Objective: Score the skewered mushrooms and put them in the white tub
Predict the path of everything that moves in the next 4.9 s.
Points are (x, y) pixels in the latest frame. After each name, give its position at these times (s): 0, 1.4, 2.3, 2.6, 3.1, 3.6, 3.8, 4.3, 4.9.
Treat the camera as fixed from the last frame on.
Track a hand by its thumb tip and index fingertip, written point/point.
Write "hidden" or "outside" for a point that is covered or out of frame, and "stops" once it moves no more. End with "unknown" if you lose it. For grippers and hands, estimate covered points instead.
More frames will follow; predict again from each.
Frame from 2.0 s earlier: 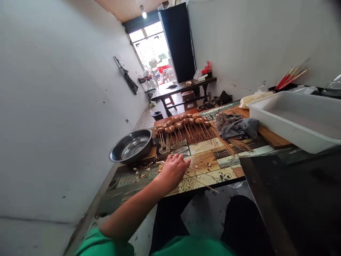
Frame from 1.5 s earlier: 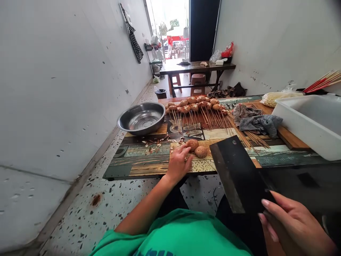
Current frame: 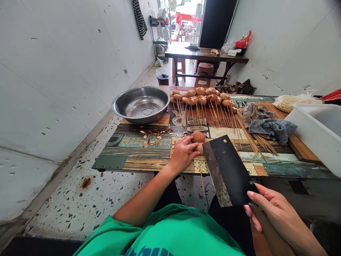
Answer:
cleaver with wooden handle: (232, 178) (237, 178) (219, 179) (218, 179) (215, 175) (244, 175) (242, 179) stops
left hand: (198, 152)/(199, 145) (199, 154)/(200, 147) (199, 156)/(201, 156) (198, 156)/(203, 155) (197, 155)/(201, 156) (204, 157)/(203, 154) stops
right hand: (242, 189)/(249, 203) (247, 195)/(247, 207) (246, 219)/(234, 201) (248, 224)/(233, 202) (238, 213)/(228, 194) (254, 194)/(261, 208) (252, 197)/(263, 211) (253, 200)/(263, 214) (250, 194)/(256, 199)

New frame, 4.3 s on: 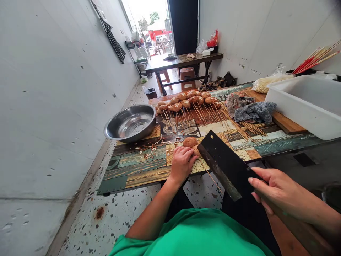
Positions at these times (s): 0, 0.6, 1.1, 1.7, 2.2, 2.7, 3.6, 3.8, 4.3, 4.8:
cleaver with wooden handle: (232, 171) (233, 168) (233, 169) (245, 173) (233, 160) (221, 155) (220, 153) (219, 150) (213, 157) (202, 156)
left hand: (198, 155)/(196, 152) (198, 155)/(196, 153) (197, 155)/(195, 152) (205, 145)/(202, 139) (176, 145)/(173, 140) (189, 146)/(191, 141) (189, 146)/(192, 141) (189, 146)/(192, 141) (191, 148)/(192, 144) (188, 149)/(191, 145)
right hand: (243, 183)/(256, 194) (240, 178)/(249, 181) (245, 175)/(256, 176) (261, 177)/(272, 186) (240, 170)/(250, 176) (226, 161)/(235, 165) (225, 156)/(235, 159) (224, 153)/(233, 155) (230, 171)/(226, 174) (230, 178)/(219, 174)

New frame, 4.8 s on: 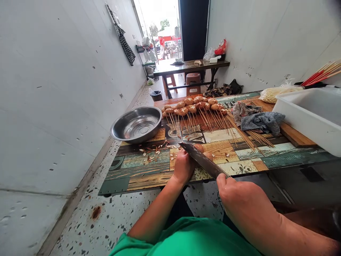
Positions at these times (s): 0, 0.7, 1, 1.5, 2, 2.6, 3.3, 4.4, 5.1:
cleaver with wooden handle: (208, 164) (209, 167) (209, 167) (209, 156) (228, 160) (231, 162) (230, 161) (235, 172) (268, 180)
left hand: (192, 155)/(196, 151) (191, 156)/(196, 151) (191, 155)/(196, 151) (196, 154)/(197, 152) (196, 154)/(197, 149) (196, 154)/(197, 149) (196, 154)/(198, 150) (185, 146)/(182, 148) (213, 159)/(200, 141)
right hand: (237, 190)/(225, 184) (238, 192)/(226, 181) (235, 190)/(223, 180) (226, 169)/(223, 172) (237, 167)/(240, 171) (239, 168)/(247, 169) (238, 164)/(246, 165) (248, 180)/(253, 190) (286, 196)/(283, 211)

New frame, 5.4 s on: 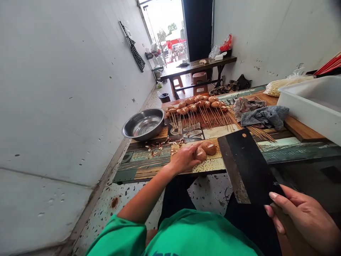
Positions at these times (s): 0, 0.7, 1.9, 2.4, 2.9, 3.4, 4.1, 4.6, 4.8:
cleaver with wooden handle: (253, 174) (226, 175) (219, 169) (208, 176) (209, 178) (203, 156) (237, 165) (243, 164) (245, 165)
skewer with two brown mushrooms: (205, 151) (197, 153) (198, 154) (206, 153) stops
left hand: (198, 161)/(202, 143) (198, 157)/(198, 154) (198, 158)/(199, 155) (195, 160)/(198, 161) (193, 161)/(197, 160) (198, 159)/(199, 159) (198, 153)/(197, 155) (191, 143)/(191, 145) (180, 139)/(180, 141)
right hand: (265, 189)/(267, 207) (233, 184)/(244, 199) (236, 190)/(231, 192) (232, 211)/(222, 191) (228, 207)/(221, 193) (218, 174)/(216, 178) (249, 181)/(257, 194) (257, 181)/(264, 196) (256, 181)/(266, 196)

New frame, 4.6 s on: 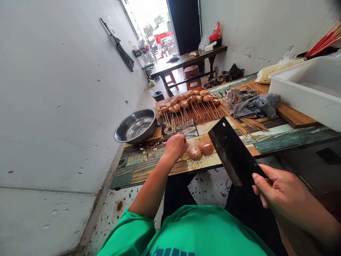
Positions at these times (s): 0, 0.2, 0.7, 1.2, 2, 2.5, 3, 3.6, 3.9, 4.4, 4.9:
cleaver with wooden handle: (235, 158) (237, 159) (240, 163) (241, 166) (235, 158) (216, 168) (214, 170) (205, 155) (236, 135) (225, 133) (216, 130)
left hand: (184, 141)/(184, 143) (173, 138)/(173, 140) (209, 153)/(205, 145) (207, 154)/(206, 145) (207, 155)/(204, 146) unknown
right hand: (250, 173)/(257, 188) (248, 175)/(259, 187) (249, 175)/(260, 183) (253, 174)/(264, 185) (246, 172)/(256, 184) (243, 196)/(233, 184) (246, 205)/(231, 187) (231, 182)/(223, 177) (250, 159)/(250, 160) (244, 145)/(239, 148) (223, 141)/(229, 139)

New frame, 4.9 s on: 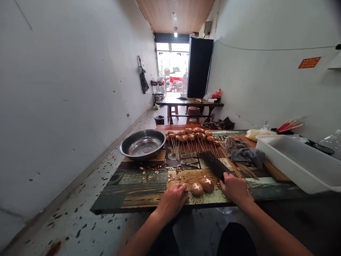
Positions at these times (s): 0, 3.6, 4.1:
cleaver with wooden handle: (217, 168) (198, 178) (198, 178)
left hand: (185, 197)/(187, 190) (168, 148)/(170, 151) (143, 155)/(142, 153)

